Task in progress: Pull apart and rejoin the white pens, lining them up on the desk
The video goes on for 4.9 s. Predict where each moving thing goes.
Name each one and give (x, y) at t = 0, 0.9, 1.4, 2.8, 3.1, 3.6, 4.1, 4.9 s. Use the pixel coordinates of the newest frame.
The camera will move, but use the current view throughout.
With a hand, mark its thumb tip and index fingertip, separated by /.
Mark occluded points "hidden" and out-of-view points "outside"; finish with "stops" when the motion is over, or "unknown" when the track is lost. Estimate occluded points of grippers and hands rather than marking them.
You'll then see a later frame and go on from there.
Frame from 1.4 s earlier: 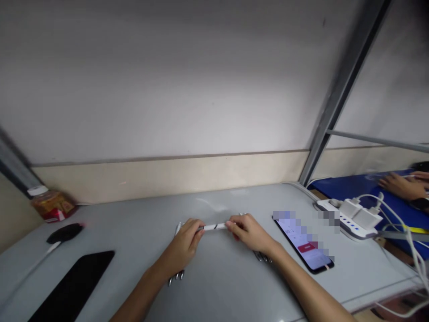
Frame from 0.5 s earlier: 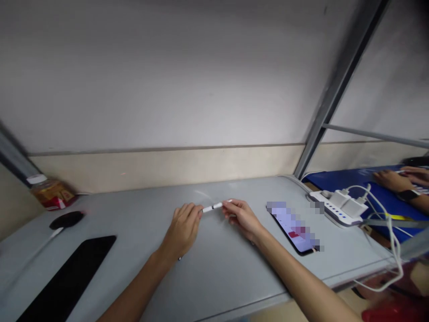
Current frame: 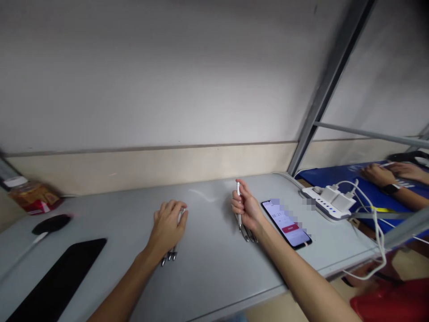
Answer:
white pen with grey grip: (239, 205) (239, 204) (240, 203) (239, 222) stops
white pen with grey grip: (178, 235) (178, 235) (178, 235) (178, 235) (178, 235) (189, 233) (192, 233) (210, 215)
left hand: (186, 211)/(187, 210) (182, 213)/(180, 213) (180, 215)/(180, 214) (187, 217)/(185, 217) (187, 217)/(186, 217) (189, 219)/(187, 219) (190, 227)/(195, 221) (200, 218)/(202, 219)
right hand: (239, 187)/(238, 182) (240, 186)/(238, 180) (240, 186)/(238, 180) (248, 205)/(244, 204) (248, 206)/(245, 205) (248, 205)/(245, 205) (234, 201)/(230, 198) (222, 206)/(225, 222)

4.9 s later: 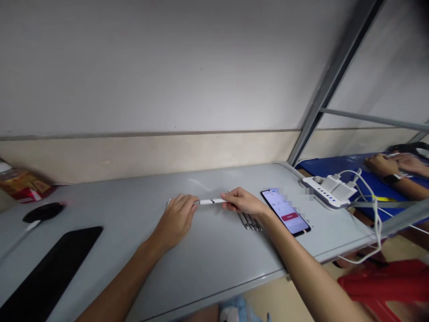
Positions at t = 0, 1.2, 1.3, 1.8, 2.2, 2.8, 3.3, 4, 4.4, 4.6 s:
right hand: (221, 195)/(224, 210) (218, 201)/(218, 200) (217, 201)/(216, 196) (219, 199)/(218, 203) (218, 198)/(219, 206) (221, 205)/(216, 204) (227, 198)/(220, 197) (224, 199)/(217, 198) (217, 204)/(212, 200) (216, 206)/(213, 202)

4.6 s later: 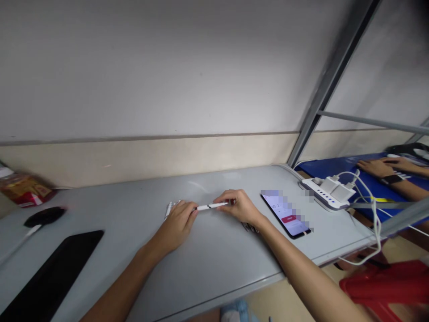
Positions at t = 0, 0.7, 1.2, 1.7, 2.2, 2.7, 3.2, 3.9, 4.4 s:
white pen with grey grip: (206, 207) (206, 207) (206, 207) (205, 207) (204, 208) (207, 205) (240, 196) (240, 194) (231, 206)
left hand: (198, 212)/(200, 215) (198, 211)/(200, 214) (199, 211)/(201, 213) (198, 212)/(200, 214) (197, 211)/(196, 220) (197, 212)/(199, 216) (177, 206)/(177, 201) (180, 208)/(179, 205) (185, 210)/(181, 207)
right hand: (217, 209)/(213, 205) (218, 204)/(219, 210) (217, 208)/(218, 206) (217, 207)/(218, 207) (214, 209)/(211, 203) (215, 202)/(214, 203) (239, 179)/(237, 173) (238, 178)/(236, 175) (226, 195)/(223, 189)

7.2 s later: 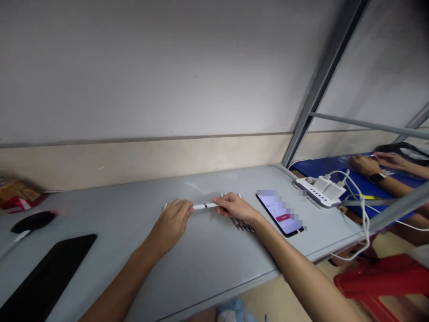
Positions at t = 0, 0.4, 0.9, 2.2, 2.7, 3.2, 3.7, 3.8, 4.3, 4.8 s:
left hand: (192, 210)/(193, 215) (188, 210)/(189, 218) (192, 209)/(192, 213) (188, 209)/(195, 204) (191, 211)/(197, 208) (194, 212)/(195, 214) stops
right hand: (213, 200)/(218, 215) (212, 205)/(210, 203) (213, 204)/(212, 206) (226, 198)/(220, 195) (221, 201)/(215, 201) (213, 208)/(211, 206) (215, 205)/(216, 209) (216, 202)/(218, 211) (215, 205)/(216, 206) (214, 210)/(214, 208)

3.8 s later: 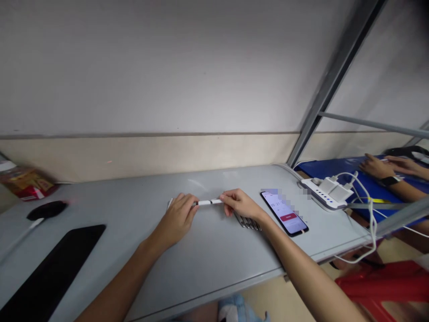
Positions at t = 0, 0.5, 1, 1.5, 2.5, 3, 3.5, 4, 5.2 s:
white pen with grey grip: (208, 202) (207, 203) (208, 203) (207, 203) (210, 199) (238, 193) (239, 194) (228, 199) (230, 209)
left hand: (198, 206)/(199, 208) (198, 207)/(200, 209) (198, 208)/(201, 209) (197, 208)/(200, 209) (199, 208)/(201, 207) (194, 203)/(196, 201) (186, 201)/(184, 200) (186, 202)/(185, 200) (187, 206)/(186, 204)
right hand: (220, 199)/(222, 208) (219, 201)/(220, 203) (218, 206)/(218, 205) (219, 200)/(220, 209) (219, 195)/(218, 204) (238, 178)/(238, 171) (239, 177)/(237, 170) (227, 185)/(224, 183) (224, 209)/(222, 196)

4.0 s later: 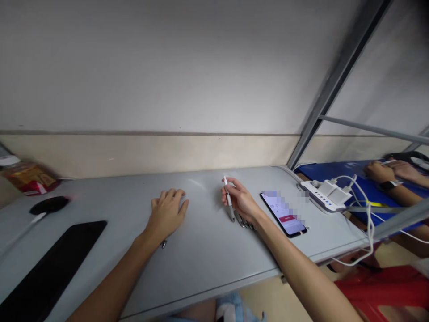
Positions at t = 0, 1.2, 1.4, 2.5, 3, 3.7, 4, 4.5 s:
white pen with grey grip: (229, 199) (230, 209) stops
white pen with grey grip: (164, 243) (164, 243) (164, 243) (172, 206) (199, 215) (205, 201) stops
left hand: (186, 201)/(185, 199) (187, 205)/(186, 203) (184, 203)/(179, 201) (180, 200)/(178, 197) (207, 217)/(204, 208) (189, 204)/(192, 211) (188, 206)/(192, 212) (197, 203)/(196, 209)
right hand: (227, 185)/(224, 183) (224, 208)/(221, 196) (224, 206)/(222, 195) (222, 198)/(220, 193) (211, 206)/(213, 213) (217, 198)/(221, 210) (218, 199)/(214, 198) (218, 199)/(216, 198)

